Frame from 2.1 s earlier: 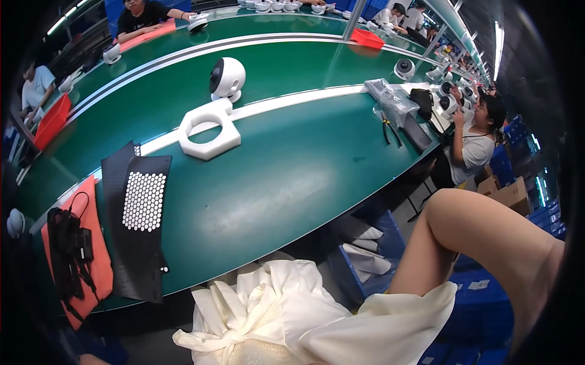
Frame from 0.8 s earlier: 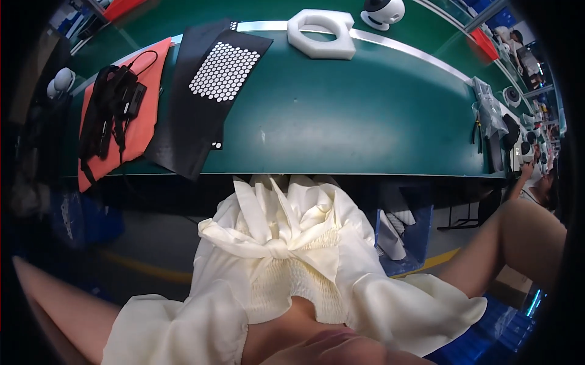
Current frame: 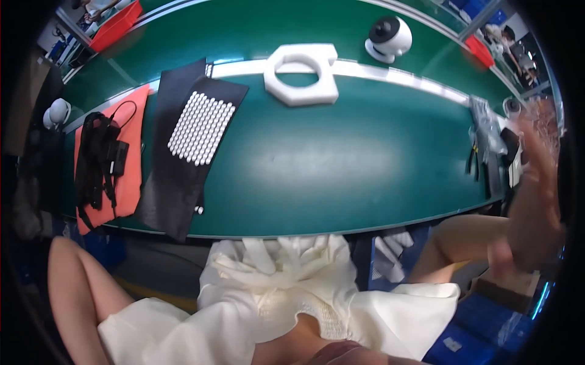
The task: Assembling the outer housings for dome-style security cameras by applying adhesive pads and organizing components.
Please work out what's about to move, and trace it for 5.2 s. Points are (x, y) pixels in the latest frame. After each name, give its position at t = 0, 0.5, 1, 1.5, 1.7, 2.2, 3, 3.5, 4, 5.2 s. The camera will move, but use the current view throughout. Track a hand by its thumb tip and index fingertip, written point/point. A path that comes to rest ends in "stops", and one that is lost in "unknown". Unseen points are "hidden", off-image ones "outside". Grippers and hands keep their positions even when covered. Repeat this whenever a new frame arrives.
white dome security camera: (388, 39) (411, 53) (369, 31) (316, 78) (319, 92) (325, 92) stops
black sheet of round adhesive pads: (196, 144) (196, 144) (196, 144) (196, 144) (196, 144) (207, 141) (196, 119) (182, 174) (243, 150) (241, 159)

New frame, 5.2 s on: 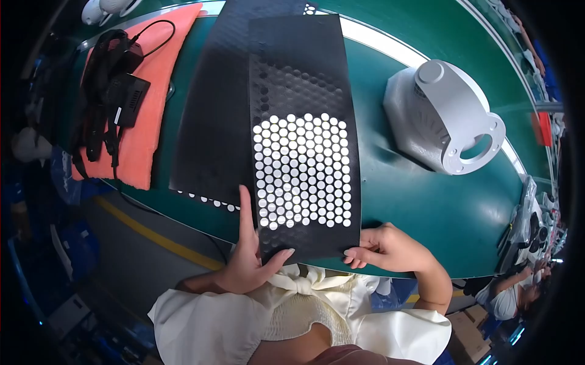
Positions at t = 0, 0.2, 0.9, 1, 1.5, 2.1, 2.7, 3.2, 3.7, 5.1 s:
black sheet of round adhesive pads: (302, 146) (308, 148) (318, 146) (325, 144) (324, 135) (334, 144) (317, 156) (320, 163) (322, 183) (334, 177)
left hand: (286, 252)/(252, 190) (291, 260)/(278, 203) outside outside outside (252, 295)/(216, 226) (293, 268)/(289, 209) (285, 250)/(284, 234) (300, 255)/(289, 234) (305, 219)/(301, 217)
right hand: (351, 255)/(351, 254) (356, 261)/(357, 258) (361, 261)/(358, 258) (368, 259)/(363, 258) (365, 232)/(356, 202) (369, 240)/(366, 199) (362, 264)/(382, 199) (357, 259)/(366, 232) (366, 257)/(379, 244) (337, 244)/(343, 246)

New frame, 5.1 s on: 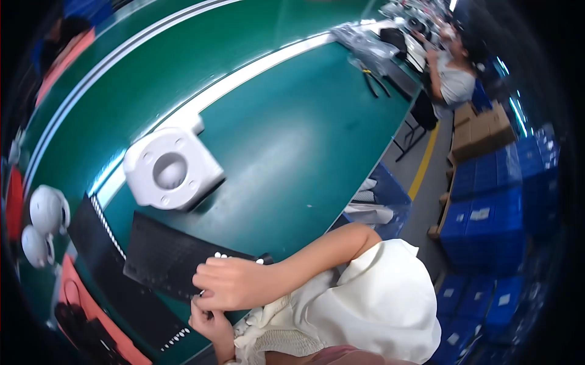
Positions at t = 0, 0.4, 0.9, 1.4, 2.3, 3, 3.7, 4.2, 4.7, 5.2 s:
black sheet of round adhesive pads: (187, 263) (198, 259) (196, 261) (193, 259) (192, 256) (190, 257) (188, 261) (174, 262) (175, 263) (170, 258)
left hand: (210, 294)/(209, 295) (206, 291)/(205, 290) (219, 287)/(213, 300) (227, 287)/(218, 300) (227, 287)/(218, 297) (226, 291)/(217, 292) (223, 293)/(215, 295) (219, 288)/(212, 302) (216, 286)/(214, 305) (214, 267)/(199, 258)
right hand: (213, 296)/(214, 294) (224, 297)/(231, 295) (227, 230)/(204, 204) (174, 148)/(159, 132) (174, 140)/(154, 131) (196, 149)/(191, 145) (210, 170)/(193, 149) (230, 279)/(211, 271) (233, 275)/(217, 268) (187, 190)/(170, 177)

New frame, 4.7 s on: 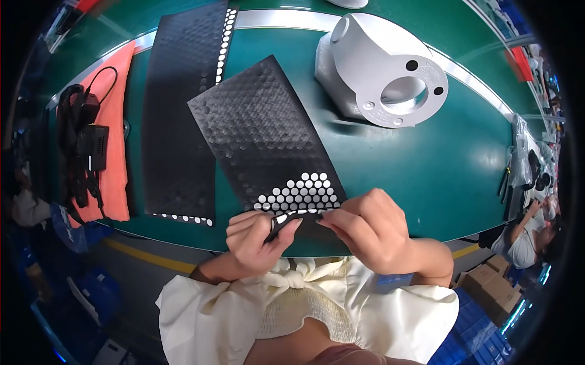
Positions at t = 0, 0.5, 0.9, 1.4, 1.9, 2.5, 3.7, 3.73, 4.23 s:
black sheet of round adhesive pads: (276, 157) (278, 149) (282, 131) (281, 129) (291, 126) (299, 127) (293, 133) (293, 133) (289, 148)
left hand: (298, 219)/(274, 234) (324, 203)/(318, 181) (352, 183)/(341, 161) (353, 189)/(333, 175) (358, 187)/(336, 174) (365, 185)/(342, 172) unknown
right hand: (332, 227)/(333, 211) (384, 113)/(402, 90) (380, 113)/(390, 94) (382, 116)/(402, 111) (413, 129)/(414, 123) (405, 127)/(420, 129) (379, 118)/(377, 118) (380, 118)/(378, 118) (404, 100)/(412, 73)

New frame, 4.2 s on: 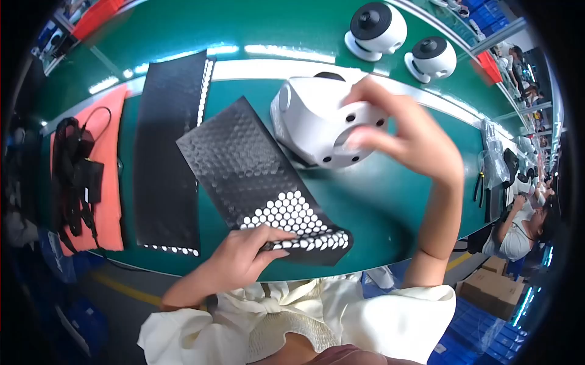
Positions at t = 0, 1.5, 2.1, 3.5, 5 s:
white dome security camera: (329, 120) (442, 57) stops
black sheet of round adhesive pads: (260, 187) (254, 189) (247, 192) (253, 204) (251, 190)
white dome security camera: (376, 31) (411, 40) (321, 130) (334, 106) (334, 106)
left hand: (282, 253)/(280, 238) (270, 257)/(265, 244) (259, 248)/(251, 239) (259, 259)/(244, 248) (258, 248)/(248, 241)
right hand: (349, 137)/(357, 111) (399, 62)/(408, 65) (386, 103)/(368, 120) (309, 251)/(326, 244) (351, 69)/(351, 47)

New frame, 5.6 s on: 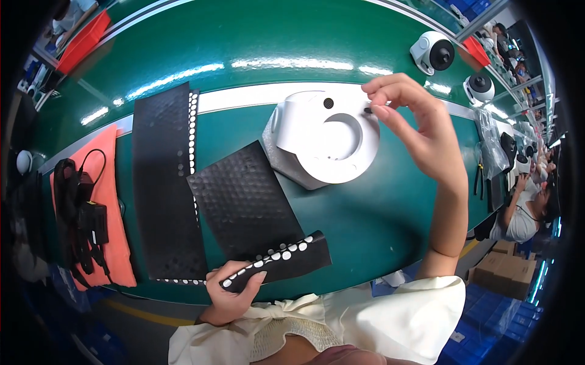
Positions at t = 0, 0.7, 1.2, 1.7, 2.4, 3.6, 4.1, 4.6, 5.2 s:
black sheet of round adhesive pads: (256, 219) (250, 219) (244, 223) (241, 223) (247, 221) (258, 213) (256, 212) (256, 211) hidden
left hand: (264, 275)/(254, 270) (264, 273)/(251, 269) (276, 272)/(266, 267) (276, 280)/(259, 262) (281, 275)/(270, 271) (266, 275)/(257, 266) stops
right hand: (380, 109)/(380, 106) (375, 139)/(371, 112) (293, 272)/(274, 258) (284, 262)/(275, 248) (302, 272)/(286, 261) (335, 169)/(314, 146) (330, 193)/(319, 161) (320, 175)/(335, 160) (327, 170)/(340, 158)

